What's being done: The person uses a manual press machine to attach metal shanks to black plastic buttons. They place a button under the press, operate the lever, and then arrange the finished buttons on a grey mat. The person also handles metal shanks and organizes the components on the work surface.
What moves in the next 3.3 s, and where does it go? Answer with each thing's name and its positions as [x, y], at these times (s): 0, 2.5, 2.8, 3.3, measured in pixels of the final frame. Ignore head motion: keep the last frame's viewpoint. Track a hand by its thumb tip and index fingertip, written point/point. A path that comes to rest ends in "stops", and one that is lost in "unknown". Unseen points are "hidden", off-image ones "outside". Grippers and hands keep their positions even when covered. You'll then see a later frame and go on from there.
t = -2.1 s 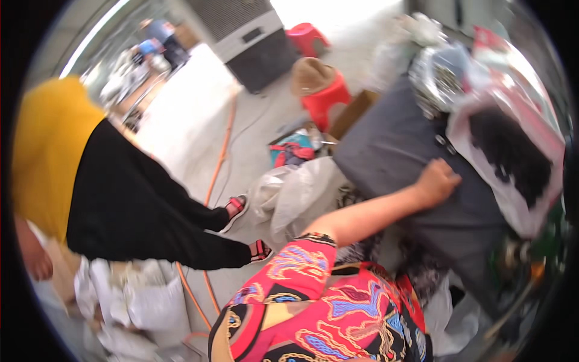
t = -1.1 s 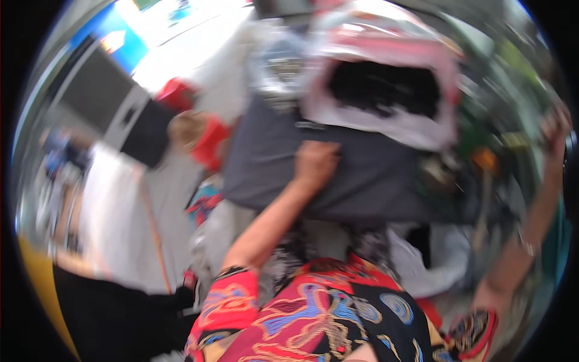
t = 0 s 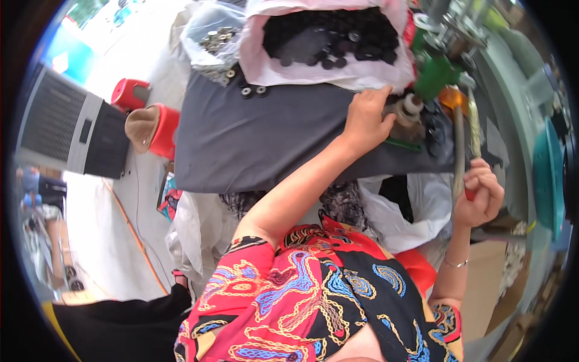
left hand: [387, 113]/[384, 85] [254, 125]/[253, 115] [269, 128]/[270, 115] [270, 125]/[270, 111]

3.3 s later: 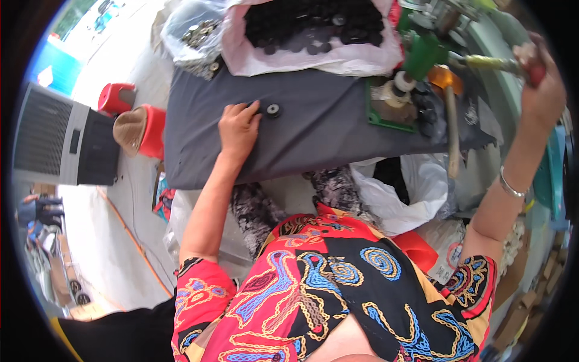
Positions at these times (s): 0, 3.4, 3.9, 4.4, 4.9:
press lever with red knob: hidden [479, 49] [492, 57] [483, 102] [484, 85]
left hand: [259, 115]/[258, 101] [332, 122]/[332, 112] [394, 101]/[390, 72] [391, 100]/[387, 71] [275, 63]/[279, 54]

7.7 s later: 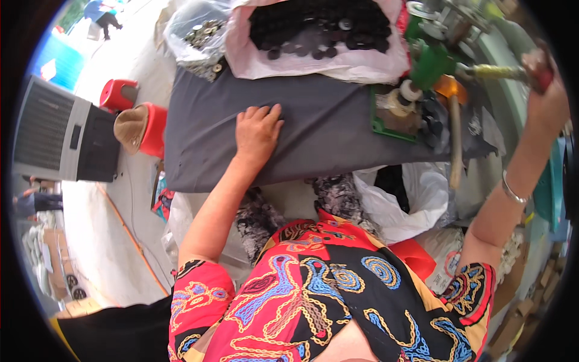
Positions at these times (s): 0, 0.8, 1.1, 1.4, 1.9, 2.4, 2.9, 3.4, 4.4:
press lever with red knob: [503, 72] [500, 72] [497, 97] [470, 123] [500, 71] [485, 50] stops
pile of black buttons: [434, 122] [434, 122] [434, 122] [434, 122] [434, 122] [434, 122] [415, 111] [418, 144] hidden
left hand: [280, 122]/[278, 107] [397, 105]/[392, 79] [399, 106]/[392, 78] [392, 113]/[386, 80] [384, 116]/[388, 91] [397, 135]/[408, 112] [402, 136]/[417, 116] [406, 182]/[424, 169] [366, 106]/[374, 97]

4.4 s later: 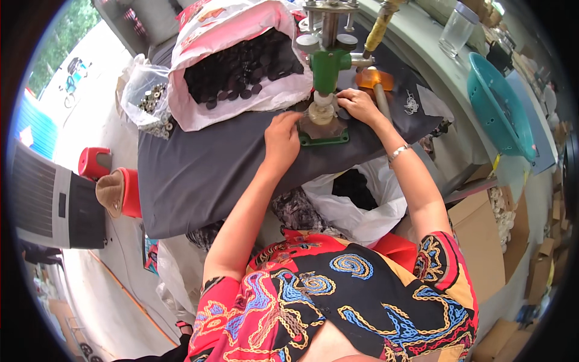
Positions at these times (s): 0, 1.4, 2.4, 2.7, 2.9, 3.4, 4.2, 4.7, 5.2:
orange-headed mallet: [382, 101] [393, 93] [394, 101] stops
white plastic bag of buttons: [355, 197] [355, 197] [355, 197] [355, 197] [356, 198] [349, 204] [344, 211] [330, 205] [330, 205]
left hand: [294, 125]/[300, 115] [303, 102]/[308, 95] [298, 123]/[294, 111] [324, 173]/[330, 163] [334, 217]/[337, 207] [320, 223]/[320, 221] [314, 234]/[317, 226] [213, 89]/[207, 81] [227, 87]/[220, 80]
right hand: [340, 99]/[338, 99] [386, 103]/[389, 97] [346, 105]/[342, 102] [366, 178]/[370, 171] [357, 227]/[363, 221] [356, 227]/[364, 231] [345, 175]/[345, 180] [256, 72]/[268, 63] [234, 83]/[241, 70]

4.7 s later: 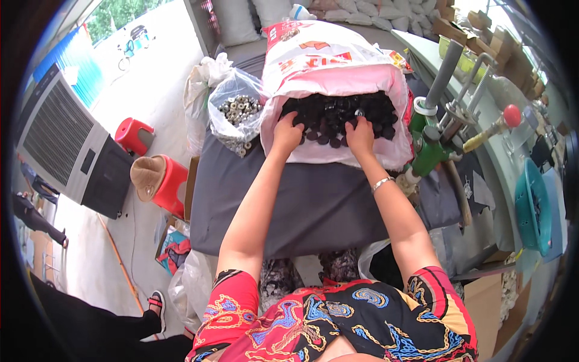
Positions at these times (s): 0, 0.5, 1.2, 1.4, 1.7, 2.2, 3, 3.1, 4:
handful of black buttons: [323, 127] [318, 136] [298, 169] [285, 185] [293, 192] [289, 196] [289, 198] stops
left hand: [301, 125]/[295, 113] [311, 126]/[305, 116] [298, 175]/[298, 167] [282, 188]/[281, 181] [259, 191]/[254, 171] [267, 216]/[274, 200] [260, 239]/[257, 228] [260, 237]/[256, 226] [261, 221]/[260, 210]
right hand: [345, 124]/[357, 118] [320, 126]/[329, 115] [299, 171]/[302, 165] [291, 189]/[291, 179] [319, 199]/[312, 183] [314, 202]/[312, 186] [275, 222]/[271, 211] [273, 224]/[268, 212] [272, 212]/[273, 201]

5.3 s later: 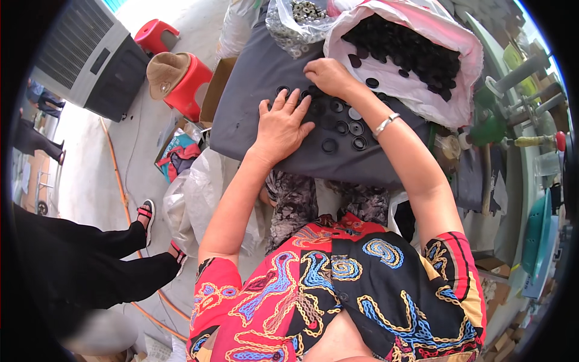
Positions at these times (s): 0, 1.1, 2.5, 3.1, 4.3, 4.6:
handful of black buttons: [330, 116] [324, 112] [328, 115] [327, 116] [309, 106] [306, 109]
left hand: [308, 122]/[306, 100] [310, 121]/[310, 109] [315, 114]/[313, 104] [319, 121]/[322, 99] [360, 119]/[356, 113] [354, 116]/[348, 109]
right hand: [308, 75]/[307, 74] [324, 93]/[327, 87] [334, 98]/[335, 91] [340, 103]/[346, 96] [375, 117]/[374, 104] [372, 130]/[373, 111]

